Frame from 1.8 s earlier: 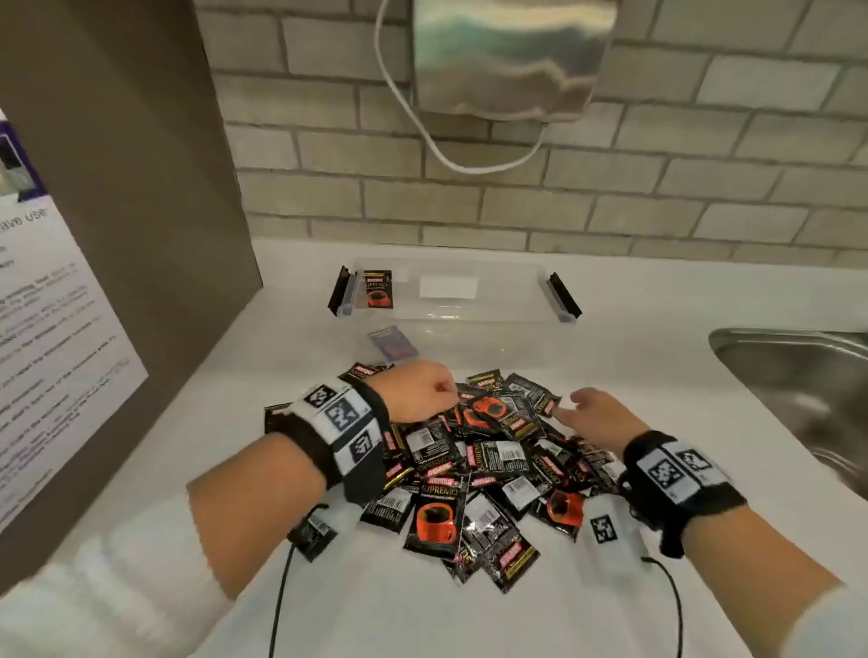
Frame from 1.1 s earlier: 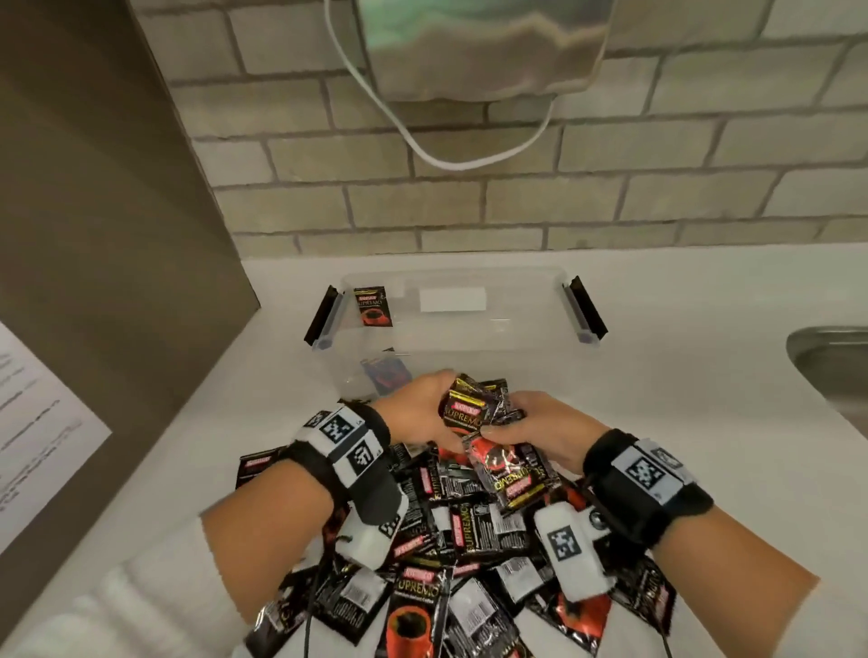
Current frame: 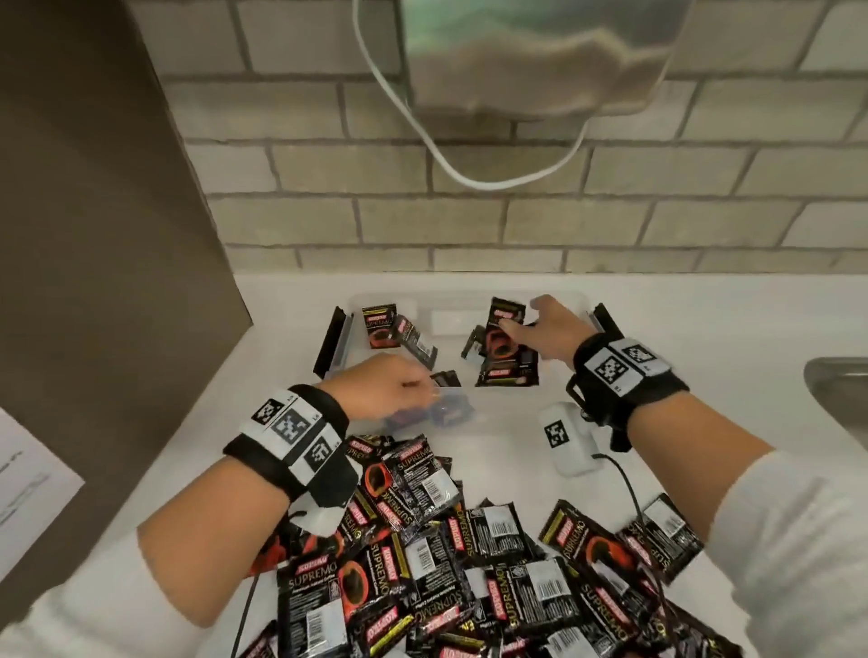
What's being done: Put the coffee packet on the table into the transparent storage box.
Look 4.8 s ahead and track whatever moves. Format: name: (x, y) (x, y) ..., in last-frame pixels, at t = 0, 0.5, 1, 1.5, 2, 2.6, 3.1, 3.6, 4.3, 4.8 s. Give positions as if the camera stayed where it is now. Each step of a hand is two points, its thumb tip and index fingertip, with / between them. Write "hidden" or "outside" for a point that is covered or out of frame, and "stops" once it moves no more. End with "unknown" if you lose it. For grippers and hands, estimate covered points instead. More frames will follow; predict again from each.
bunch of black coffee packets: (505, 346) (507, 404) (507, 404) (507, 404) hidden hidden hidden hidden hidden hidden
large bunch of black coffee packets: (515, 563) (515, 563) (532, 569) (539, 535) (539, 408) (498, 385) (498, 385) (498, 385) hidden hidden
bunch of black coffee packets: hidden hidden hidden hidden (583, 636) (583, 636) (583, 636) (582, 618) (612, 433) (544, 397)
left hand: (439, 393)/(428, 405) (442, 409)/(442, 398) (516, 638)/(532, 514) (517, 562)/(527, 503) (508, 395)/(517, 358) (506, 327)/(491, 289) (564, 639)/(569, 552) (559, 657)/(568, 562) (494, 355)/(473, 308) outside/(497, 622)
right hand: (501, 320)/(525, 308) (606, 506)/(614, 487) (562, 620)/(560, 532) (557, 601)/(565, 532) (592, 428)/(611, 408) (590, 339)/(598, 315) (620, 617)/(614, 521) outside/(599, 597) (603, 413)/(619, 386) (518, 477)/(522, 450)

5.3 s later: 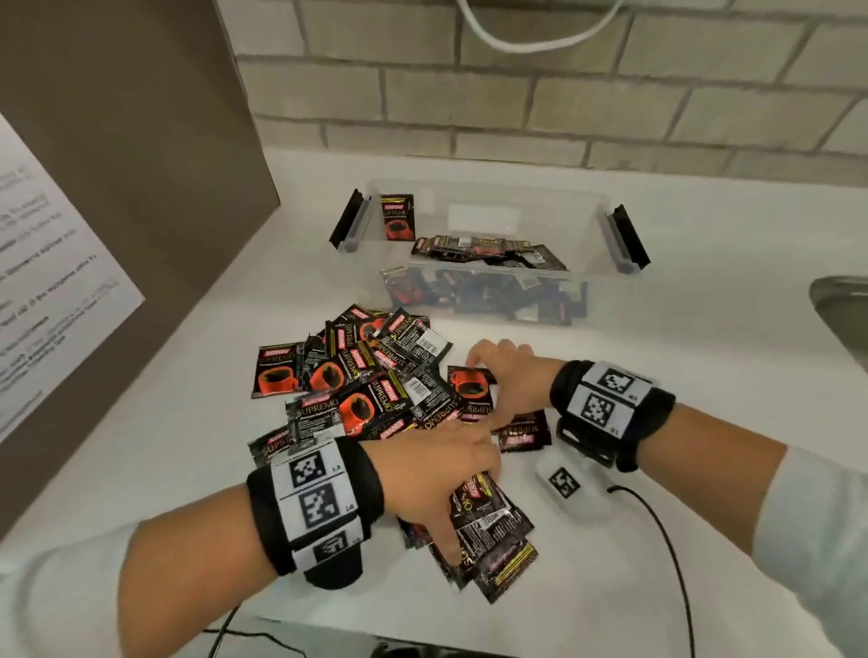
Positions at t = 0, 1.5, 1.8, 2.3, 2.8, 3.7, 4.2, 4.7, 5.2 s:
bunch of black coffee packets: (481, 532) (480, 238) hidden hidden hidden hidden hidden hidden hidden
pair of black coffee packets: (491, 407) (559, 171) hidden hidden hidden hidden hidden hidden hidden
large bunch of black coffee packets: (364, 360) (364, 360) (364, 360) (364, 356) (408, 308) (485, 213) (485, 247) (485, 247) hidden
black and red coffee packet: hidden hidden hidden hidden hidden (401, 347) (403, 345) (414, 338) (461, 203)
small bunch of black coffee packets: hidden hidden hidden hidden hidden (531, 345) (523, 351) (529, 360) (563, 192)
left hand: (465, 554)/(500, 471) (423, 270)/(430, 273) (338, 388)/(320, 354) (344, 386)/(302, 338) (357, 312)/(356, 312) (493, 200)/(471, 210) (428, 322)/(428, 324) (419, 359)/(407, 333) (461, 220)/(469, 185)
right hand: (480, 427)/(469, 363) (547, 156)/(564, 162) (453, 279)/(471, 247) (383, 359)/(403, 350) (445, 294)/(450, 289) (573, 226)/(569, 209) (516, 351)/(508, 335) (525, 389)/(531, 346) (552, 207)/(566, 172)

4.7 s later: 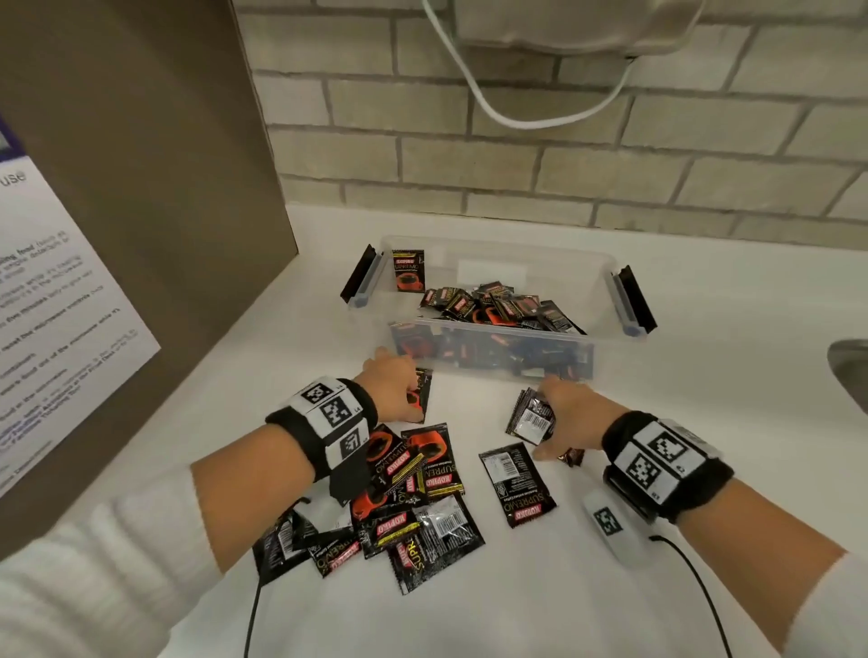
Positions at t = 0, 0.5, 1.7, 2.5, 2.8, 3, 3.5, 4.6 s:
black and red coffee packet: (419, 393) (467, 269) hidden hidden hidden hidden hidden hidden
small bunch of black coffee packets: (534, 422) (568, 258) hidden hidden hidden hidden hidden hidden
bunch of black coffee packets: (396, 482) (396, 482) (404, 477) (450, 420) (451, 418) (436, 426) (451, 420) (564, 242)
few black coffee packets: hidden hidden hidden (335, 507) (328, 512) (338, 499) (371, 497) (471, 237)
left hand: (423, 416)/(412, 388) (467, 284)/(475, 252) (366, 529)/(423, 421) (379, 413)/(387, 369) (304, 545)/(354, 454) (327, 517)/(348, 441) (396, 501)/(387, 472) (484, 229)/(474, 208)
right hand: (530, 452)/(537, 406) (556, 272)/(571, 239) (426, 498)/(422, 437) (454, 428)/(455, 403) (450, 425)/(445, 396) (435, 434)/(430, 396) (448, 422)/(454, 399) (558, 249)/(576, 239)

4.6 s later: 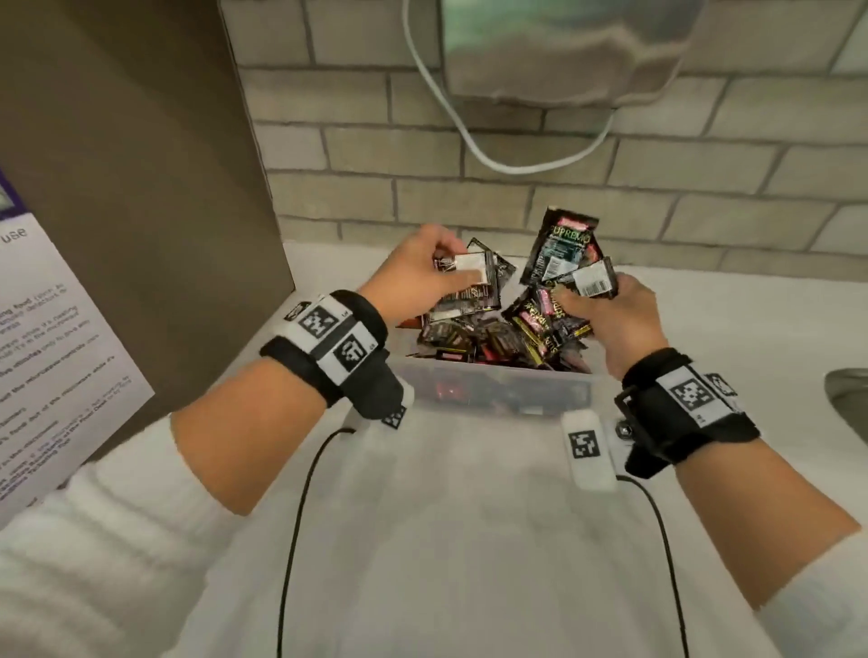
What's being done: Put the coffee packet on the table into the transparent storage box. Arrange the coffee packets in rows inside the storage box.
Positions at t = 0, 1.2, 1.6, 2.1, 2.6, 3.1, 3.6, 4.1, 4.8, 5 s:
transparent storage box: (495, 355) (502, 401) (499, 423) stops
bunch of black coffee packets: (559, 282) (530, 391) hidden hidden hidden hidden hidden hidden hidden hidden
few black coffee packets: (468, 282) (444, 414) hidden hidden hidden hidden hidden hidden hidden hidden
black and red coffee packet: hidden (406, 448) (406, 448) (404, 442) (415, 460) (403, 467) (418, 345) (396, 374) stops
left hand: (480, 272)/(469, 252) (375, 378)/(372, 338) (377, 371)/(376, 333) (387, 368)/(395, 352) (392, 365)/(398, 348) (394, 354)/(395, 314) (394, 345)/(380, 341) (395, 347)/(389, 335) (377, 349)/(389, 336) (377, 347)/(389, 335)
right hand: (553, 289)/(570, 279) (531, 445)/(534, 458) (424, 374)/(411, 375) (410, 468)/(400, 413) (424, 443)/(432, 436) (415, 441)/(419, 429) (428, 326)/(427, 322) (408, 356)/(405, 352) (417, 348)/(408, 352) (413, 379)/(406, 376)

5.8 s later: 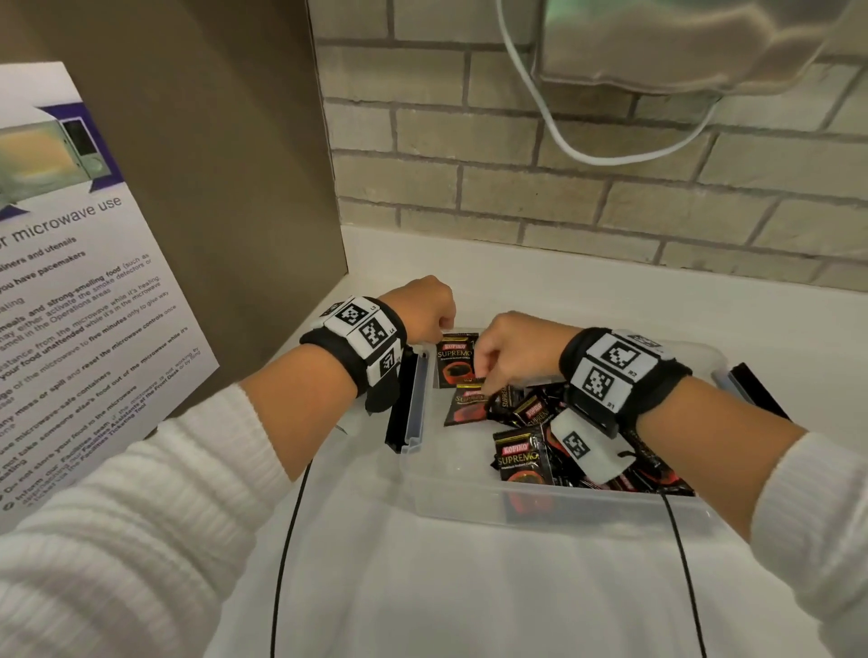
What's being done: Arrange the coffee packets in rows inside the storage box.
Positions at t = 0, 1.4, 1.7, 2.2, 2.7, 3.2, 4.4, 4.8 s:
black and red coffee packet: (469, 403) (455, 368) (456, 369) (455, 365) (455, 367) (461, 377) stops
small stack of coffee packets: hidden (498, 403) (498, 403) (486, 401) (512, 377) (523, 326) (482, 334) (501, 319)
left hand: (441, 328)/(449, 322) (438, 333)/(444, 336) (450, 341)/(457, 321) (444, 330)/(460, 320) (438, 331)/(454, 342) (466, 320)/(468, 326) (466, 363)/(463, 333) (456, 313)/(447, 306)
right hand: (481, 390)/(478, 382) (464, 343)/(450, 344) (465, 348)/(462, 345) (483, 420)/(504, 402) (514, 353)/(506, 358) (548, 297)/(543, 289) (520, 316)/(525, 300) (516, 325)/(518, 326)

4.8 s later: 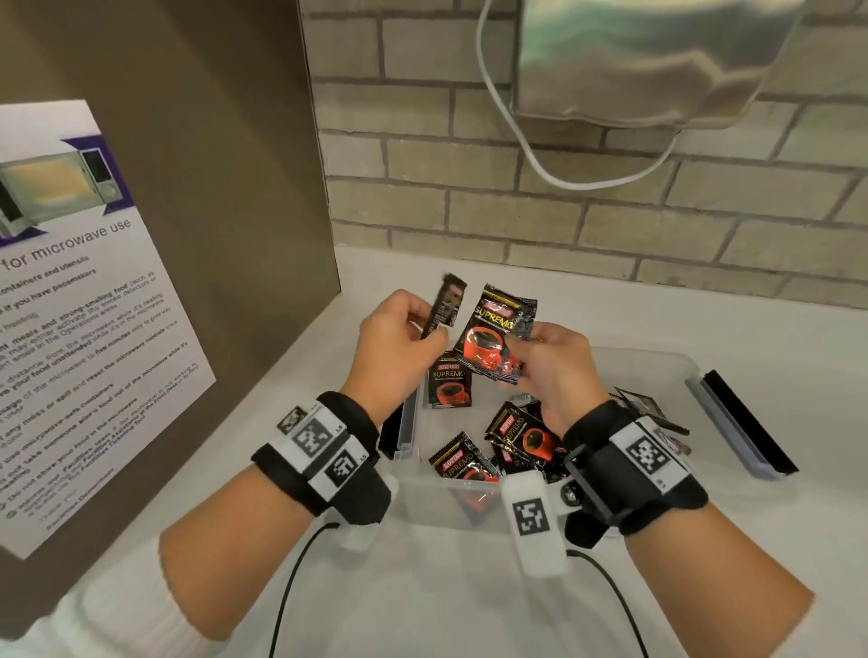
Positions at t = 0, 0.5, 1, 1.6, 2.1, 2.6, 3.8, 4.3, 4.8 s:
small stack of coffee packets: (486, 330) (490, 311) (498, 359) (449, 374) (454, 378) (452, 381) (450, 381) (444, 379) (454, 366)
black and red coffee packet: (465, 468) (465, 468) (465, 468) (465, 468) (465, 468) (465, 468) (465, 457) (467, 394) (452, 394)
left hand: (444, 325)/(435, 318) (473, 342)/(485, 326) (418, 361)/(428, 333) (444, 357)/(443, 344) (435, 359)/(441, 341) (450, 358)/(460, 348) (439, 358)/(458, 366) (428, 357)/(447, 366) (439, 367)/(443, 367)
right hand: (500, 336)/(502, 336) (484, 330)/(480, 320) (516, 371)/(498, 348) (474, 365)/(471, 370) (463, 382)/(461, 369) (452, 387)/(449, 376) (471, 442)/(467, 436) (497, 373)/(492, 374) (473, 385)/(475, 390)

